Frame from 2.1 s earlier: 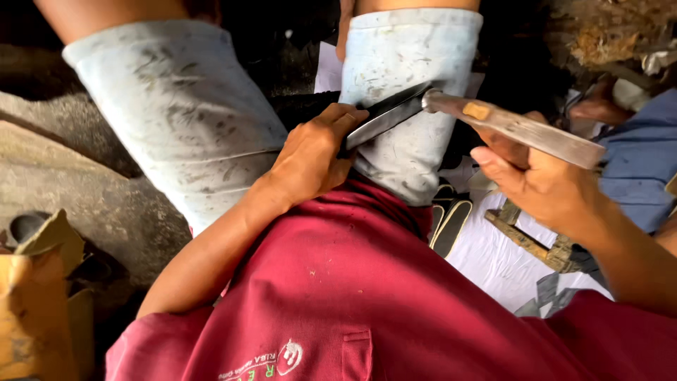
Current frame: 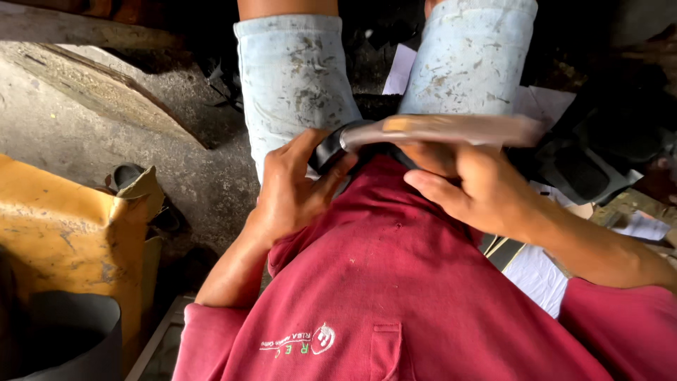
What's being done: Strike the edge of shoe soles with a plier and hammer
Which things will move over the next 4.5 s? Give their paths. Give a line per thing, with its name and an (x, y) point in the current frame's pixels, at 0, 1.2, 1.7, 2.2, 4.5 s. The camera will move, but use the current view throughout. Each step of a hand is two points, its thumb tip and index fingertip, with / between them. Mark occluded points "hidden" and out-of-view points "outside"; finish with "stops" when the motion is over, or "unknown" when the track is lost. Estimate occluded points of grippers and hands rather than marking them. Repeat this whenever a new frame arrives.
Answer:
hammer with wooden handle: (428, 138) (539, 146) (598, 174) (452, 131) (587, 115)
black perforated shoe sole: (336, 148) (349, 75) (387, 65) (382, 71) (434, 113)
left hand: (354, 160)/(338, 147) (318, 107)/(312, 93) (343, 104)/(337, 96) (343, 106)/(332, 99) (404, 141)/(406, 116)
right hand: (427, 178)/(458, 172) (438, 161)/(456, 136) (515, 184)/(488, 153) (445, 149)/(479, 125) (559, 151)/(555, 145)

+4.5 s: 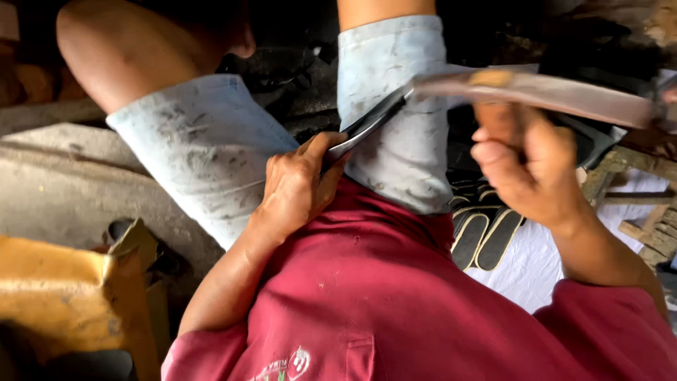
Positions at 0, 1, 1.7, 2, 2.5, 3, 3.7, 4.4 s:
hammer with wooden handle: (499, 101) (440, 146) (489, 183) (504, 116) (564, 113) (476, 111) (516, 140) (575, 112)
black perforated shoe sole: (365, 125) (376, 111) (369, 149) (371, 128) (325, 139) (335, 145) (346, 127) (365, 150)
left hand: (343, 157)/(340, 134) (349, 153)/(336, 141) (380, 162)/(382, 135) (373, 139)/(350, 133) (314, 92)/(335, 113) (332, 94)/(351, 118) (347, 81)/(346, 87) (388, 119)/(347, 140)
right hand: (480, 141)/(482, 133) (427, 176)/(448, 136) (469, 203)/(494, 161) (473, 155)/(477, 149) (522, 153)/(498, 145) (454, 160)/(449, 153) (460, 140)/(482, 133) (485, 128)/(481, 102)

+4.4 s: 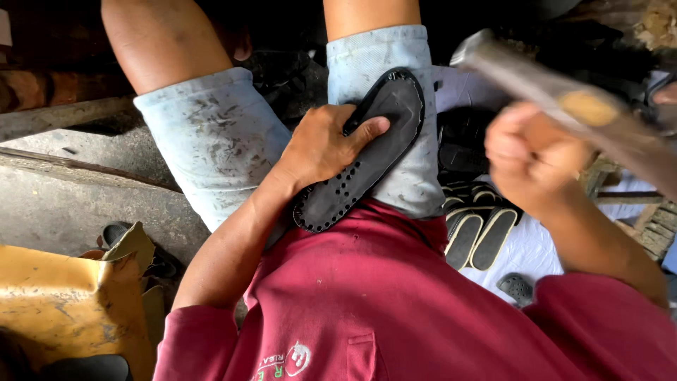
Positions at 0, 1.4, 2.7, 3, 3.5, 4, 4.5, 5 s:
hammer with wooden handle: (571, 114) (537, 160) (404, 207) stops
black perforated shoe sole: (365, 151) (359, 138) (499, 160) (485, 157) (477, 161) stops
left hand: (387, 121)/(346, 142) (362, 155)/(332, 165) (255, 89)/(235, 91) (313, 100)/(284, 83) (282, 84)/(265, 77) (261, 80)/(250, 88) (236, 90)/(223, 94) (233, 91)/(224, 102)
right hand: (484, 130)/(479, 105) (455, 176)/(484, 156) (486, 143)/(488, 144) (454, 130)/(460, 133) (451, 95)/(444, 95) outside outside outside

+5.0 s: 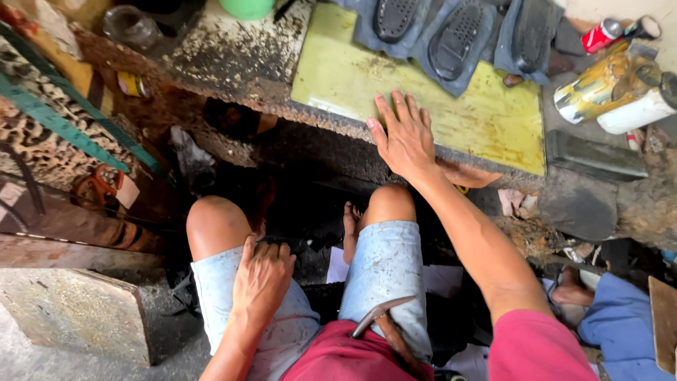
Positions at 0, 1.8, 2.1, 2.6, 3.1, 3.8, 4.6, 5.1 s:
hammer with wooden handle: (391, 333) (391, 333) (396, 336) (400, 338) (396, 195) (377, 172) hidden hidden
black perforated shoe sole with nailed edge: hidden hidden (281, 242) (307, 280) (248, 366) (240, 379) (384, 290) (391, 278)
metal pliers: hidden hidden hidden hidden hidden hidden (466, 295) (406, 319)
left hand: (292, 255)/(284, 262) (315, 254)/(307, 240) (258, 266)/(289, 224) (267, 261)/(318, 253) (215, 334)/(233, 338) outside/(225, 378) (360, 303)/(376, 288) (385, 307)/(389, 284)
right hand: (372, 122)/(379, 97) (404, 8)/outside (317, 310)/(333, 245) (403, 362)/(418, 364) (387, 193)/(394, 206) (385, 164)/(384, 170) (478, 291)/(462, 299) (407, 326)/(417, 318)

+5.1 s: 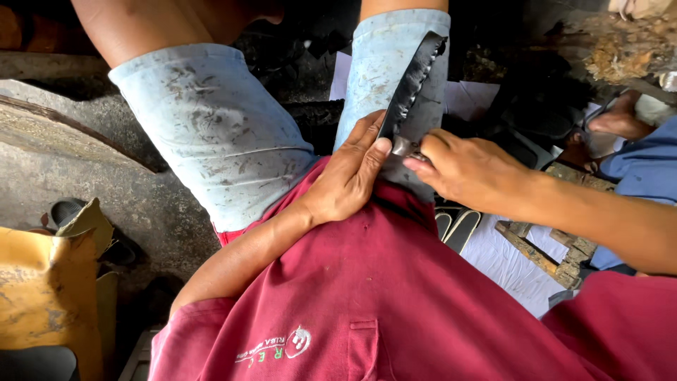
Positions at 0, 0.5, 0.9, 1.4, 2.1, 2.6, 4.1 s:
metal pliers: (415, 155) (428, 151) (436, 137) (415, 130) (446, 152) (433, 139) (450, 124)
left hand: (388, 143)/(400, 108) (397, 146)/(399, 110) (398, 136)/(399, 111) (390, 110)/(400, 98) (401, 136)/(400, 90) (411, 143)/(408, 96) (425, 106)/(422, 82)
right hand: (413, 164)/(429, 154) (415, 164)/(433, 162) (426, 158)/(442, 157) (404, 140)/(420, 128) (444, 165)/(448, 163) (427, 152)/(459, 149) (437, 140)/(458, 143)

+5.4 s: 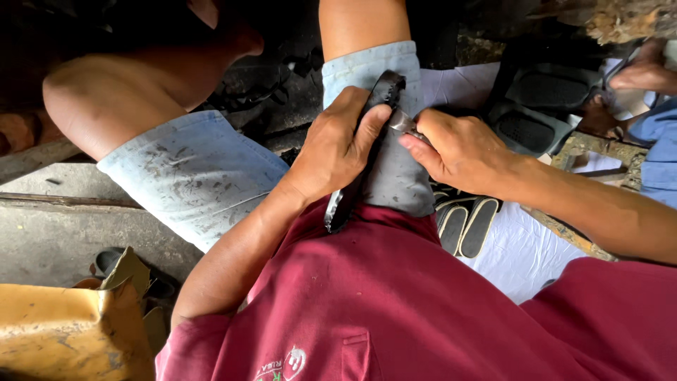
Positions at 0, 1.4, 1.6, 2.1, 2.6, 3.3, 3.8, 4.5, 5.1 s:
black perforated shoe sole with nailed edge: (365, 148) (350, 161) (336, 187) (327, 177) (353, 179) (357, 184) (344, 177) (324, 190) (267, 211)
metal pliers: (413, 129) (391, 174) (377, 201) (376, 194) (378, 198) (394, 210) (382, 202) (366, 214) (316, 230)
left hand: (384, 111)/(379, 108) (348, 193)/(348, 147) (344, 222)/(330, 151) (323, 198)/(328, 137) (345, 200)/(358, 144) (353, 212)/(353, 155) (347, 197)/(344, 147) (328, 208)/(324, 158) (267, 224)/(261, 171)
right hand: (406, 141)/(425, 135) (383, 188)/(407, 178) (372, 217)/(397, 203) (367, 211)/(387, 209) (376, 215)/(393, 201) (384, 228)/(408, 221) (370, 219)/(391, 221) (356, 236)/(345, 220) (307, 250)/(314, 241)

